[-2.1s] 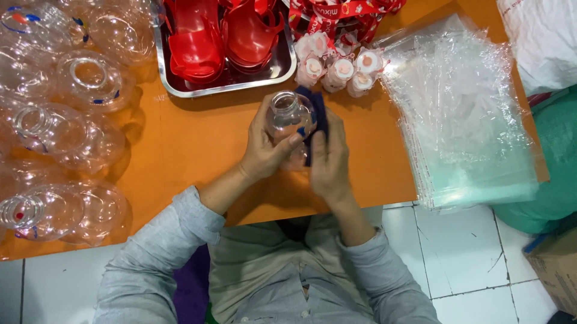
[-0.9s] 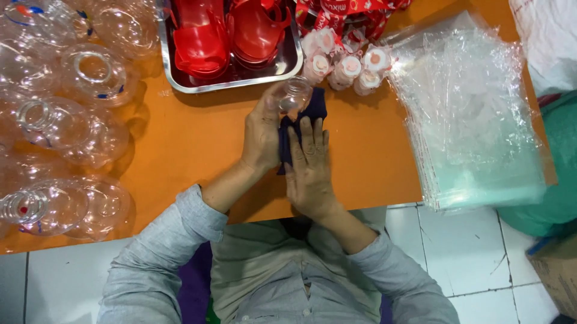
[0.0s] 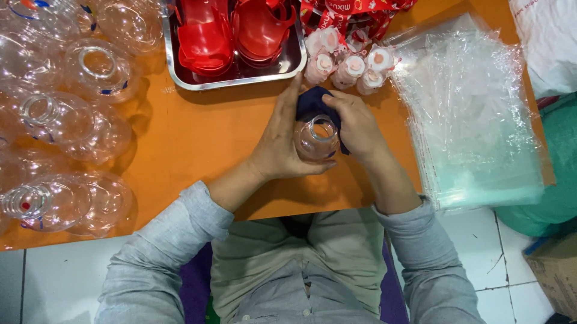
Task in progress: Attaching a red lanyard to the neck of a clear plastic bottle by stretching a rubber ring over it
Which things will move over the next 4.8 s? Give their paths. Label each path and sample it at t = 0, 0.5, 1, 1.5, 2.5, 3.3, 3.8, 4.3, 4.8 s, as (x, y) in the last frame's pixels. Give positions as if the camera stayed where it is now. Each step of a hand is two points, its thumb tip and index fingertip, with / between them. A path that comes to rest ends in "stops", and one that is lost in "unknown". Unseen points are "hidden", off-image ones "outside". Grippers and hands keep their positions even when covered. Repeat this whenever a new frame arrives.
clear snowman-shaped plastic bottle: (316, 139) (318, 135) (307, 133) (312, 132) (290, 110) (299, 122) (290, 115) (288, 109) (297, 121)
navy blue cloth: (316, 103) (324, 108) (339, 117) (318, 165) (309, 131) (318, 151) (320, 117) (306, 131) (318, 144)
left hand: (333, 166)/(297, 76) (338, 161)/(320, 89) (325, 153)/(310, 101) (335, 155)/(306, 96) (310, 116)/(295, 87) (311, 132)/(289, 87) (309, 120)/(290, 85) (301, 108)/(291, 90) (276, 100)/(287, 84)
right hand: (335, 99)/(323, 106) (337, 121)/(318, 115) (348, 126)/(332, 114) (326, 139)/(297, 146) (289, 156)/(296, 136) (330, 124)/(307, 128) (312, 131)/(315, 109) (286, 158)/(295, 134) (329, 109)/(304, 115)

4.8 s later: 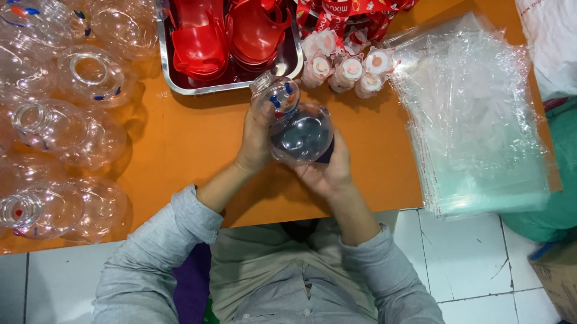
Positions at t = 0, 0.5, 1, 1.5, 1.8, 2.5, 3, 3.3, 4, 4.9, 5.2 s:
clear snowman-shaped plastic bottle: (293, 121) (287, 116) (286, 105) (302, 141) (302, 142) (287, 113) (297, 107) (296, 141) (299, 142) (301, 129) (312, 124)
navy blue cloth: (316, 144) (330, 119) (300, 136) (333, 141) (318, 144) (326, 119) (309, 122) (304, 114) (306, 116) (334, 122) (342, 124)
left hand: (271, 100)/(283, 83) (303, 122)/(277, 80) (290, 108)/(286, 86) (289, 113)/(313, 97) (280, 106)/(314, 97) (299, 115)/(287, 79) (287, 112)/(296, 87) (323, 176)/(316, 97) (317, 167)/(305, 83) (311, 162)/(314, 91) (313, 163)/(318, 98)
right hand: (327, 108)/(302, 114) (338, 131)/(322, 117) (291, 156)/(291, 146) (332, 136)/(322, 127) (320, 131)/(314, 141) (319, 130)/(326, 101) (300, 138)/(323, 103) (308, 126)/(302, 93) (302, 125)/(300, 111) (328, 139)/(339, 98) (334, 133)/(323, 135)

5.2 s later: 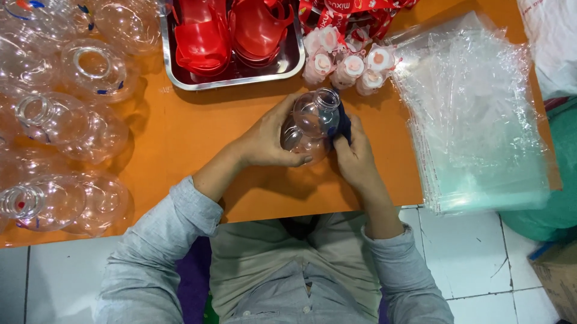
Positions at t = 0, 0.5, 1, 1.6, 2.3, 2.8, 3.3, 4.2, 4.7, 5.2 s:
clear snowman-shaped plastic bottle: (311, 123) (314, 119) (309, 111) (310, 119) (313, 121) (304, 114) stops
navy blue cloth: (341, 124) (344, 119) (323, 132) (330, 125) (302, 167) (343, 144) (356, 132) (350, 133) stops
left hand: (312, 162)/(317, 97) (317, 151)/(317, 96) (322, 144)/(316, 102) (314, 138)/(313, 98) (322, 140)/(305, 94) (316, 135)/(302, 82) (308, 135)/(306, 84) (320, 146)/(308, 93) stops
right hand: (333, 133)/(322, 135) (340, 137)/(332, 119) (327, 146)/(311, 136) (325, 152)/(333, 123) (304, 152)/(299, 144) (336, 137)/(341, 135) (368, 127)/(385, 98) (358, 84)/(372, 58) (344, 79)/(353, 43) (347, 72)/(357, 44)

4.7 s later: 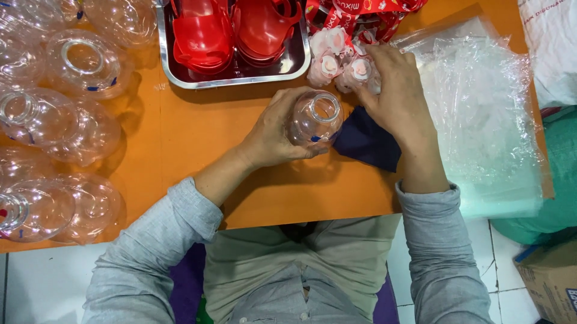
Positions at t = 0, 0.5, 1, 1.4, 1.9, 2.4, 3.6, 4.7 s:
clear snowman-shaped plastic bottle: (316, 121) (315, 121) (314, 120) (312, 118) (310, 115) (297, 107) (249, 116) (249, 116)
left hand: (325, 152)/(317, 93) (323, 151)/(318, 93) (322, 148)/(317, 93) (318, 146)/(316, 91) (318, 143)/(311, 86) (307, 134)/(296, 82) (229, 96)/(231, 50) (211, 58)/(216, 47)
right hand: (352, 82)/(363, 46) (355, 75)/(367, 46) (353, 99)/(350, 65) (353, 81)/(353, 53) (360, 79)/(361, 55) (342, 74)/(348, 48) (277, 83)/(269, 73) (253, 3)/(247, 16)

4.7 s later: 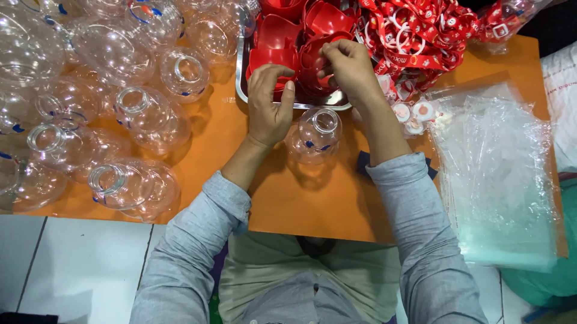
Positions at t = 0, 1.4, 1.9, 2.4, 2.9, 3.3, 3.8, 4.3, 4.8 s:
clear snowman-shaped plastic bottle: (316, 135) (316, 135) (316, 135) (316, 135) (316, 135) (341, 141) (357, 143) (347, 147) (341, 155)
red plastic cape-shaped collar: (321, 61) (340, 36) (330, 56) (315, 69) (302, 72) (309, 82) (318, 107) (315, 117) (317, 135)
left hand: (289, 83)/(293, 75) (287, 79)/(290, 66) (298, 82)/(300, 58) (300, 80)/(290, 46) (295, 77)/(284, 44) (305, 85)/(300, 53) (325, 101)/(325, 92) (321, 108)/(317, 113) (326, 126)/(316, 145)
right hand: (326, 46)/(319, 55) (381, 23)/(371, 20) (351, 68)/(343, 66) (330, 88)/(324, 86) (309, 153)/(347, 89) (342, 148)/(365, 112) (364, 153)/(382, 108) (350, 160)/(363, 112) (353, 162)/(354, 117)

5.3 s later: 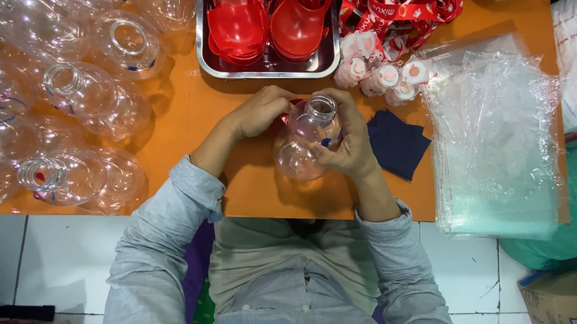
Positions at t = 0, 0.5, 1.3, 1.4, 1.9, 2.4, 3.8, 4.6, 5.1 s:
clear snowman-shaped plastic bottle: (308, 137) (318, 124) (307, 115) (303, 113) (303, 115) (304, 109) (311, 111) stops
red plastic cape-shaped collar: (290, 113) (296, 123) (296, 123) (302, 128) (308, 126) (311, 115) (309, 122) stops
left hand: (296, 109)/(294, 124) (300, 113)/(300, 128) (299, 103)/(309, 92) (306, 112)/(313, 81) (312, 113)/(316, 76) (303, 111)/(306, 73) (319, 148)/(316, 87) (328, 149)/(321, 94) (322, 153)/(314, 75)
right hand: (305, 147)/(317, 91) (321, 127)/(330, 82) (283, 154)/(322, 70) (274, 152)/(316, 70) (332, 95)/(303, 79) (361, 94)/(315, 78) (355, 92)/(311, 88) (350, 87)/(312, 90) (355, 91)/(324, 85)

